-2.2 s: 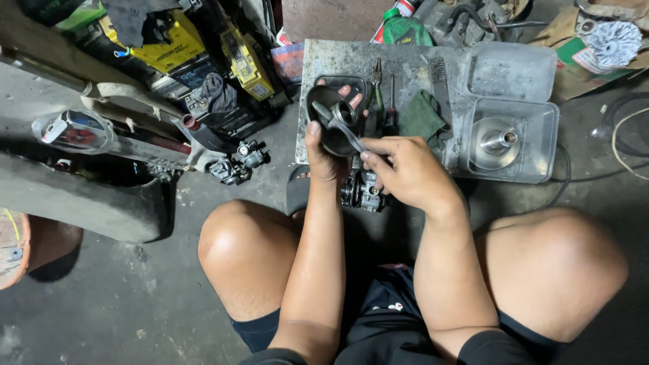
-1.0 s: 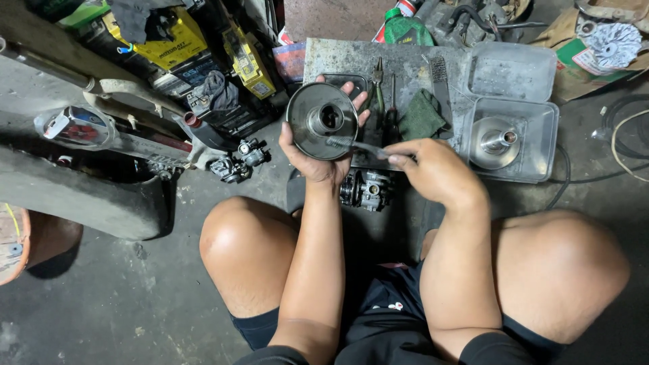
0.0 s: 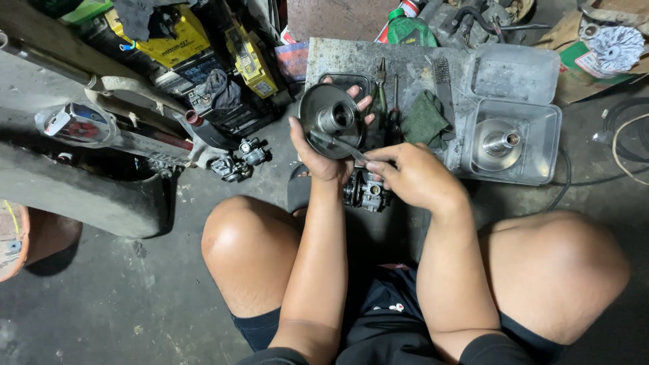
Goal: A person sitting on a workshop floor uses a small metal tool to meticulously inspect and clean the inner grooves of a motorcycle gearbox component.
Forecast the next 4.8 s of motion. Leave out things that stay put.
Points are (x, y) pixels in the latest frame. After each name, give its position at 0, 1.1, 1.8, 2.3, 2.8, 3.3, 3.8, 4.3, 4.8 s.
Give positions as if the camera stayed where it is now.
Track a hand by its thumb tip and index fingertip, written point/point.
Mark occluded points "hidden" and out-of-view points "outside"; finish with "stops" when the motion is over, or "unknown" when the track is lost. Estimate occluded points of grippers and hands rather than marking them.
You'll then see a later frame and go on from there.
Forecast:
dark metal pulley disc with hub: (333, 121) (324, 122) (324, 122) (323, 122) (340, 121) (336, 122) (337, 121) (341, 120) (315, 121)
green-handled toothbrush: (358, 155) (382, 151) (381, 141) (359, 153) (361, 149) (360, 159) (356, 161) (350, 151) (368, 158)
left hand: (285, 118)/(326, 80) (277, 115)/(317, 86) (277, 112)/(323, 84) (275, 114)/(319, 80) (299, 109)/(340, 83) (294, 114)/(334, 83) (292, 115)/(335, 80) (303, 120)/(336, 80) (274, 123)/(307, 81)
right hand: (375, 166)/(364, 159) (394, 163)/(388, 159) (393, 155)/(387, 150) (373, 161)/(364, 156) (371, 162)/(364, 158) (376, 170)/(365, 160) (373, 174)/(361, 171) (352, 162)/(354, 188) (381, 170)/(376, 166)

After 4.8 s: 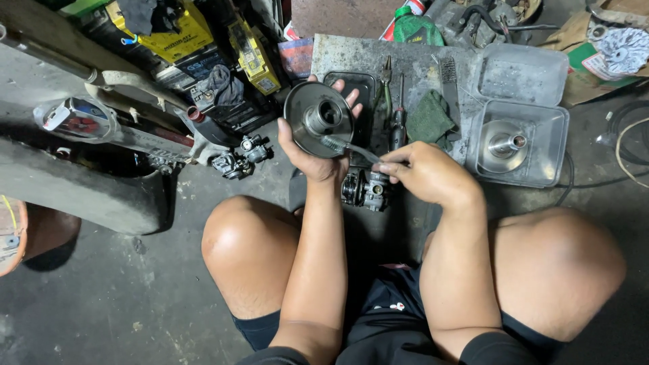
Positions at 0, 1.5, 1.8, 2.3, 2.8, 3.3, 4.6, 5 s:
green-handled toothbrush: (371, 157) (387, 121) (387, 121) (386, 107) (386, 131) (385, 146) (374, 153) (388, 137)
left hand: (277, 120)/(310, 78) (278, 101)/(317, 102) (278, 100)/(316, 103) (281, 100)/(325, 95) (279, 104)/(325, 89) (284, 105)/(334, 85) (275, 113)/(319, 80) (281, 112)/(323, 83)
right hand: (385, 170)/(379, 165) (395, 128)/(392, 123) (399, 130)/(395, 127) (398, 116)/(395, 111) (400, 140)/(395, 136) (403, 154)/(400, 150) (392, 161)/(391, 159) (400, 147)/(399, 145)

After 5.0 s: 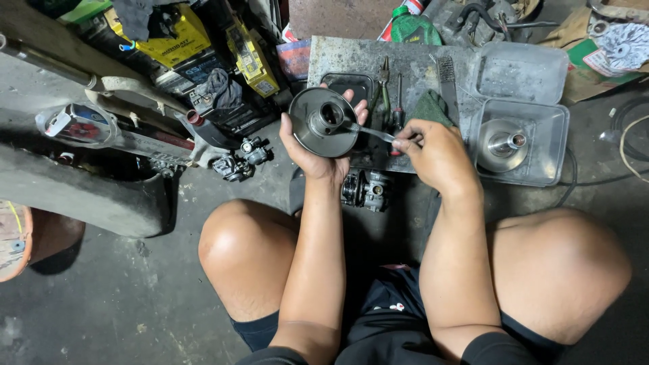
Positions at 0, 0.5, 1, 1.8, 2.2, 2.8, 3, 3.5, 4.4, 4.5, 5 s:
dark metal pulley disc with hub: (323, 122) (325, 122) (329, 122) (335, 122) stops
green-handled toothbrush: (386, 137) (374, 152) (375, 147) (357, 155) (347, 148) (349, 149) (349, 156) (351, 158) (360, 168) (367, 166) (370, 151)
left hand: (278, 114)/(321, 84) (279, 113)/(322, 85) (285, 111)/(326, 87) (288, 115)/(332, 85) (286, 117)/(331, 84) (300, 114)/(335, 85) (298, 114)/(332, 87) (303, 112)/(333, 87) (294, 115)/(332, 84) (290, 114)/(331, 84) (292, 111)/(338, 86)
right hand: (398, 146)/(397, 144) (392, 159)/(388, 157) (391, 154)/(389, 151) (376, 164)/(373, 162) (360, 166)/(357, 167) (357, 162)/(358, 170) (360, 171)/(362, 178) (361, 172)/(363, 176) (375, 180)/(376, 187) (382, 179)/(383, 183) (385, 162)/(385, 157)

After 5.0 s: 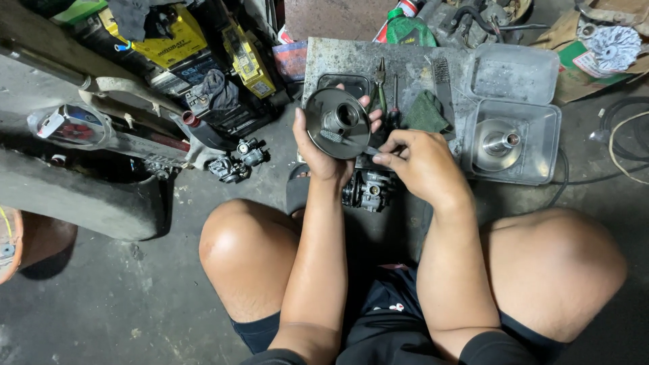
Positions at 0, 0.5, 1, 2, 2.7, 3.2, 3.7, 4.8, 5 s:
dark metal pulley disc with hub: (337, 123) (332, 122) (334, 124) (335, 115) (355, 126) (362, 120) (353, 111) (334, 109) (324, 111)
green-handled toothbrush: (369, 151) (391, 147) (398, 139) (394, 112) (382, 115) (396, 109) (383, 106) (385, 121) (381, 102)
left hand: (291, 110)/(337, 86) (285, 111)/(332, 85) (287, 107)/(327, 90) (347, 98)/(290, 95) (341, 98)/(334, 98) (341, 97)/(343, 96) (368, 113)/(334, 85) (330, 103)/(319, 85) (304, 106)/(321, 93)
right hand: (383, 162)/(384, 157) (405, 158)/(406, 152) (412, 149)/(411, 146) (399, 132)/(406, 123) (365, 150)/(372, 116) (368, 127)/(379, 112) (365, 117)/(367, 130) (391, 131)/(387, 123) (389, 116)/(386, 106)

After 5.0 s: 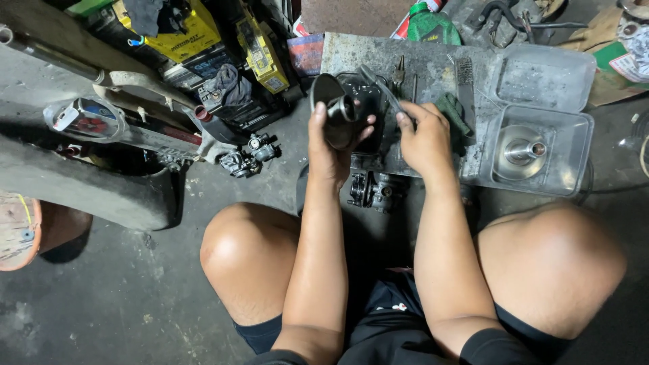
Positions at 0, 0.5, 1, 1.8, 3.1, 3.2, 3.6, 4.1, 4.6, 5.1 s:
dark metal pulley disc with hub: (335, 111) (347, 117) (331, 112) (320, 112) (332, 112) (331, 113) (331, 112) (329, 111) (331, 113) (336, 113)
green-handled toothbrush: (393, 102) (382, 111) (392, 126) (371, 149) (392, 123) (392, 127) (377, 152) (387, 143) (388, 138) (383, 125)
left hand: (315, 105)/(332, 92) (300, 103)/(344, 98) (276, 109)/(332, 87) (268, 117)/(324, 84) (284, 114)/(344, 90) (280, 114)/(340, 89) (279, 115)/(340, 88) (280, 114)/(334, 87) (283, 116)/(337, 90) (291, 112)/(336, 91)
right hand: (401, 117)/(399, 106) (393, 122)/(384, 107) (402, 139)/(397, 129) (386, 161)/(375, 153) (400, 133)/(394, 125) (402, 137)/(394, 128) (394, 163)/(383, 156) (402, 155)/(391, 147) (399, 151)/(392, 143) (394, 143)/(388, 133)

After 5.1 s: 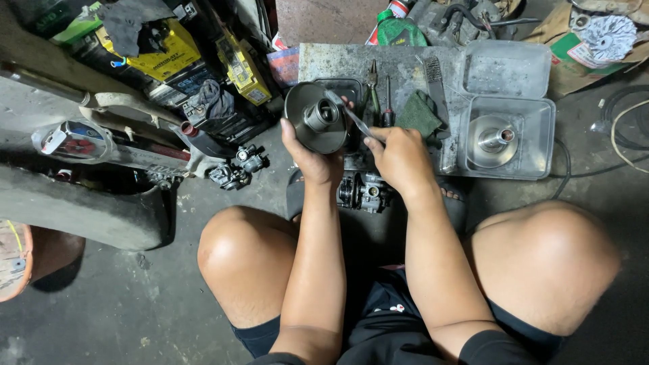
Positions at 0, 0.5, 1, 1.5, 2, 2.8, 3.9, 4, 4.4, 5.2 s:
dark metal pulley disc with hub: (315, 118) (311, 119) (303, 120) (302, 119) (299, 118) (312, 118) (315, 114) (315, 114) (315, 116) (308, 117)
green-handled toothbrush: (362, 127) (365, 149) (356, 149) (353, 145) (351, 160) (369, 145) (370, 140) (371, 144) (371, 142) (371, 149)
left hand: (271, 119)/(313, 97) (274, 123)/(311, 100) (265, 128)/(300, 99) (268, 130)/(302, 97) (262, 130)/(303, 97) (265, 124)/(317, 94) (292, 119)/(298, 84) (293, 119)/(296, 82) (295, 125)/(298, 85) (282, 129)/(302, 94)
right hand: (374, 143)/(368, 134) (377, 164)/(375, 158) (366, 166)/(365, 161) (362, 159)/(361, 155) (362, 175)/(357, 167) (381, 152)/(375, 147) (380, 147)/(378, 144) (382, 150)/(380, 148) (380, 148)/(377, 147) (379, 156)/(376, 159)

